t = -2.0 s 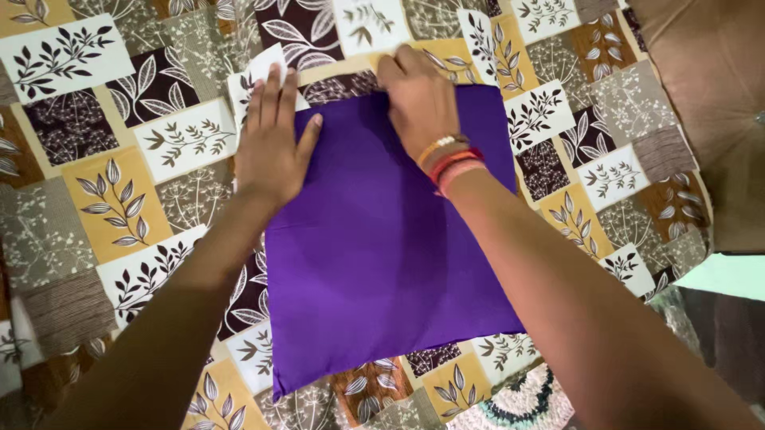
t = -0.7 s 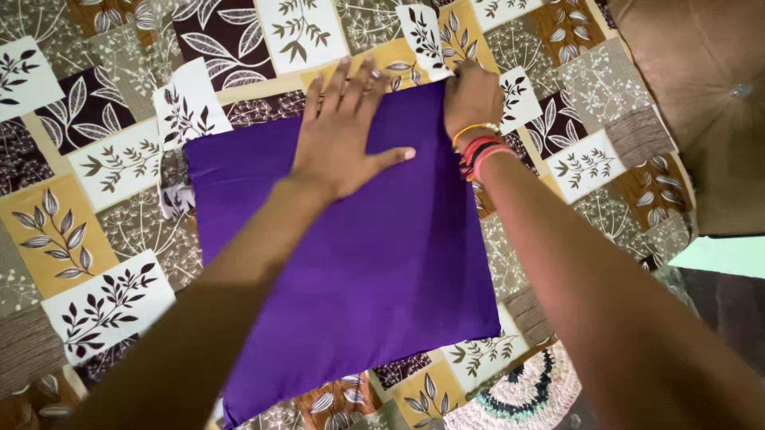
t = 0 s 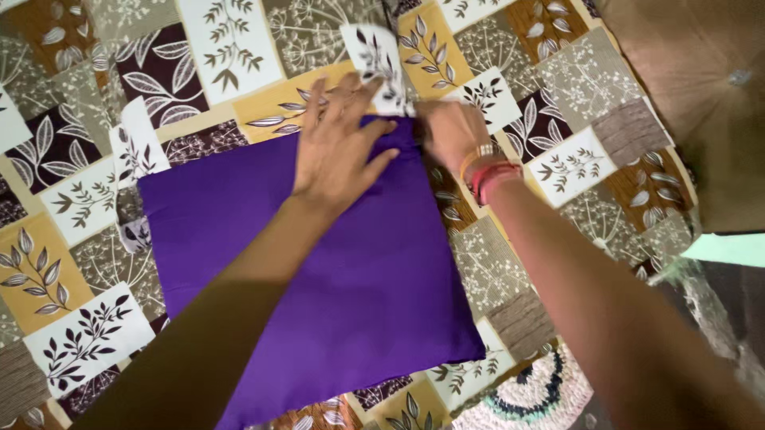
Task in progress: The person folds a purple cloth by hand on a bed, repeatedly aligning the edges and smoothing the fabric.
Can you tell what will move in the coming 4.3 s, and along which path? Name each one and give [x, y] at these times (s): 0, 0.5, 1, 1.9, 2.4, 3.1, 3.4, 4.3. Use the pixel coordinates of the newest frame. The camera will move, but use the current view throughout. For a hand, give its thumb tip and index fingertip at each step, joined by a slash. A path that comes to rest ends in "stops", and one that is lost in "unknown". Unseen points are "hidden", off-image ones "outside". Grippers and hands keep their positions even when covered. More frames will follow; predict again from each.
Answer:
purple pillow: [308, 260] [288, 269] [287, 269] [292, 281] [357, 245] [376, 255] [382, 249] [385, 252]
leaf-patterned patchwork pillowcase: [237, 57] [249, 47] [261, 45] [279, 64] [313, 46] [284, 67] [276, 76] [283, 81]
left hand: [397, 154]/[387, 130] [384, 168]/[349, 125] [266, 135]/[248, 111] [156, 151]/[153, 146] [226, 190]/[224, 189] [217, 216]/[181, 187] [212, 224]/[173, 200] [244, 182]/[244, 164]
right hand: [436, 132]/[419, 114] [431, 173]/[425, 179] [363, 145]/[364, 131] [359, 178]/[423, 134] [410, 117]/[473, 74] [237, 300]/[236, 207] [240, 289]/[222, 211] [289, 162]/[279, 157]

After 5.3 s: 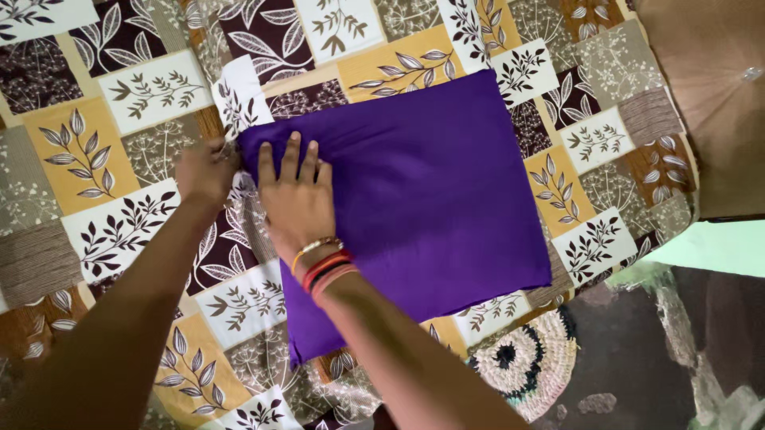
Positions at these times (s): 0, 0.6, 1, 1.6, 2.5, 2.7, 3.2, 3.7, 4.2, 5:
purple pillow: [397, 205] [399, 216] [408, 215] [407, 219] [401, 235] [408, 231] [394, 217] [380, 239] [375, 245] [379, 258]
leaf-patterned patchwork pillowcase: [341, 38] [349, 41] [343, 38] [354, 34] [345, 45] [356, 37] [343, 23] [351, 33] [345, 34] [359, 32]
left hand: [237, 154]/[230, 154] [250, 184]/[249, 186] [246, 185]/[239, 187] [262, 150]/[262, 68] [266, 162]/[230, 104] [291, 141]/[270, 87] [320, 116]/[315, 64] [312, 122]/[317, 69] [307, 133]/[308, 79] [294, 142]/[316, 92]
right hand: [276, 193]/[269, 139] [268, 202]/[265, 157] [263, 216]/[253, 163] [297, 135]/[292, 129] [364, 139]/[360, 133] [363, 136]/[355, 118] [489, 74]/[493, 52] [499, 157]/[484, 139] [507, 131]/[501, 122] [433, 161]/[443, 150]

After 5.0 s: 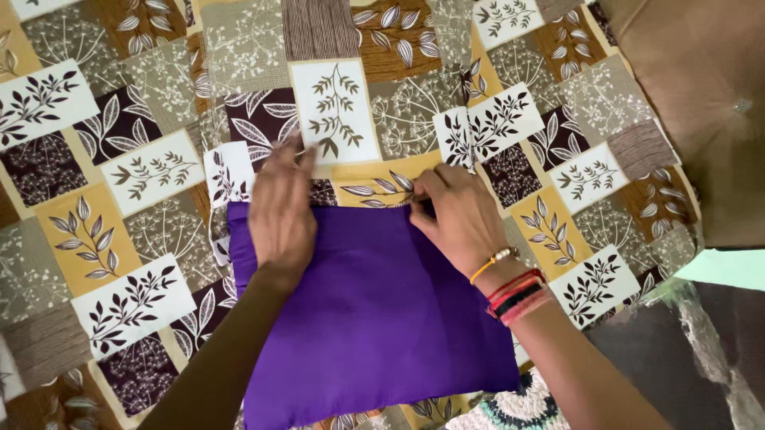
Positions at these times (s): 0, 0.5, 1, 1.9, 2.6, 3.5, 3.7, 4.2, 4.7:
purple pillow: [371, 299] [372, 290] [401, 263] [397, 277] [391, 267] [364, 277] [357, 279] [338, 277] [332, 295]
leaf-patterned patchwork pillowcase: [332, 86] [330, 83] [341, 82] [335, 91] [332, 81] [334, 77] [327, 71] [313, 59] [306, 19]
left hand: [280, 192]/[296, 144] [223, 217]/[233, 208] [233, 266]/[239, 264] [236, 191]/[238, 205] [225, 185]/[215, 198] [233, 141]/[173, 109] [356, 166]/[342, 112] [339, 169]/[320, 121] [286, 80]/[279, 56]
right hand: [416, 204]/[424, 193] [241, 334]/[253, 257] [252, 264]/[255, 217] [253, 220]/[254, 214] [540, 160]/[542, 160] [490, 109]/[517, 121] [403, 130]/[473, 128] [407, 146]/[466, 134] [300, 66]/[342, 12]

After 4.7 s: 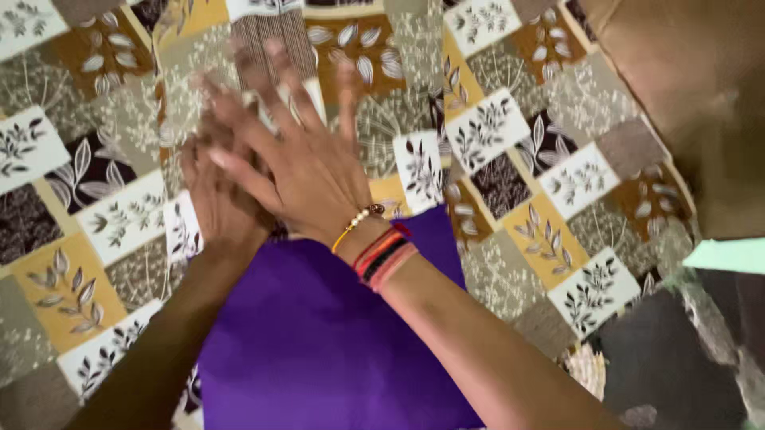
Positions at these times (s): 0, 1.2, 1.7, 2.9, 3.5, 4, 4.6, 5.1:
purple pillow: [335, 334] [316, 299] [316, 299] [316, 299] [330, 311] [345, 306] [339, 317] [343, 318]
leaf-patterned patchwork pillowcase: [287, 90] [286, 89] [287, 76] [277, 46] [290, 49] [314, 45] [292, 67] [308, 74]
left hand: [271, 150]/[262, 127] outside outside outside [244, 58]/[210, 23] [318, 137]/[295, 91] [257, 173]/[220, 131] [276, 133]/[245, 114]
right hand: [283, 137]/[323, 77] outside outside outside [331, 84]/[361, 36] [343, 123]/[378, 67] [399, 140]/[442, 112] [338, 112]/[380, 53]

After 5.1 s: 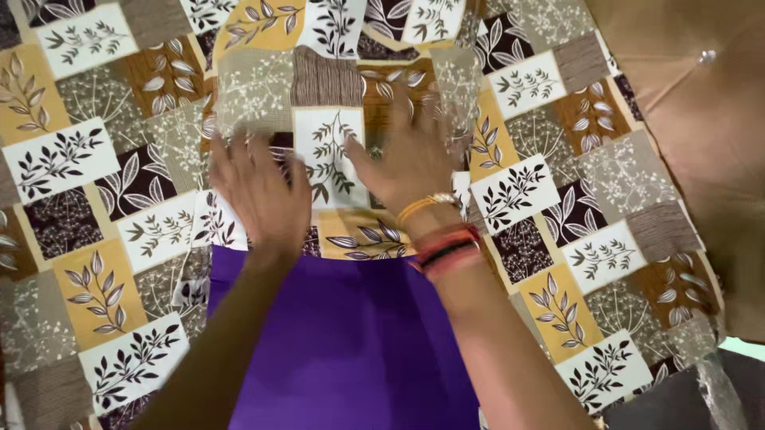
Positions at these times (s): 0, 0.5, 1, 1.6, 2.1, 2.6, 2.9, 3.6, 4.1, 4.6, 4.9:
purple pillow: [335, 352] [349, 329] [337, 294] [337, 294] [348, 328] [349, 383] [359, 368] [368, 358] [375, 349] [361, 420] [362, 406]
leaf-patterned patchwork pillowcase: [329, 107] [347, 109] [346, 97] [340, 96] [334, 113] [345, 152] [357, 163] [371, 163] [377, 153] [367, 213] [369, 201]
left hand: [292, 161]/[265, 139] [308, 151]/[280, 119] [296, 37]/[278, 16] [275, 52]/[258, 33] [252, 47]/[241, 33] [219, 188]/[220, 187] [225, 263]/[247, 259] [248, 299]/[239, 300] [246, 300]/[246, 306] [337, 307]/[327, 274] [286, 251]/[291, 242]
right hand: [352, 149]/[404, 92] [282, 89]/[309, 62] [403, 62]/[429, 48] [427, 69]/[466, 50] [441, 71]/[477, 51] [473, 208]/[488, 197] [493, 257]/[477, 255] [500, 296]/[496, 288] [521, 304]/[528, 310] [380, 286]/[373, 278] [381, 315]/[366, 295]

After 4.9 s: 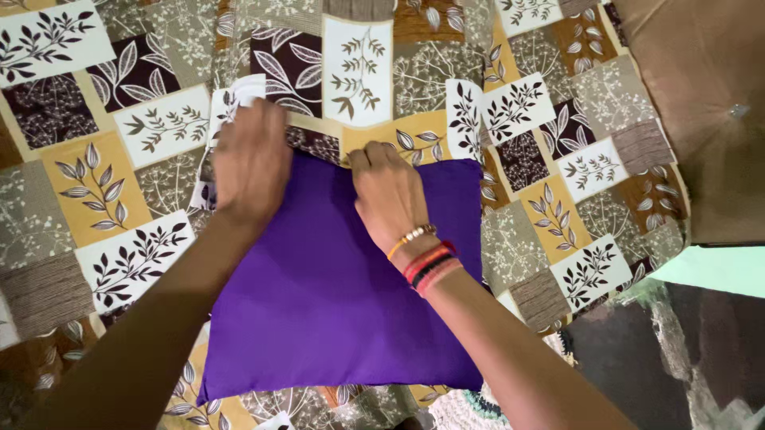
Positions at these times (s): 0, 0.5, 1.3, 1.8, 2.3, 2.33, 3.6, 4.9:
purple pillow: [347, 270] [346, 271] [341, 278] [335, 278] [335, 284] [334, 283] [325, 232] [332, 248]
leaf-patterned patchwork pillowcase: [356, 69] [349, 76] [350, 84] [354, 86] [366, 83] [364, 82] [347, 42] [338, 63]
left hand: [268, 129]/[274, 117] [223, 159]/[222, 143] [220, 167]/[217, 151] [219, 161]/[204, 143] [225, 187]/[229, 192] [224, 187]/[229, 192] [193, 147]/[202, 163] [203, 140]/[210, 139]
right hand: [365, 190]/[351, 164] [382, 191]/[372, 167] [470, 180]/[468, 167] [465, 197]/[469, 190] [464, 207]/[475, 201] [465, 206]/[475, 198] [429, 136]/[469, 120] [196, 278]/[212, 197]

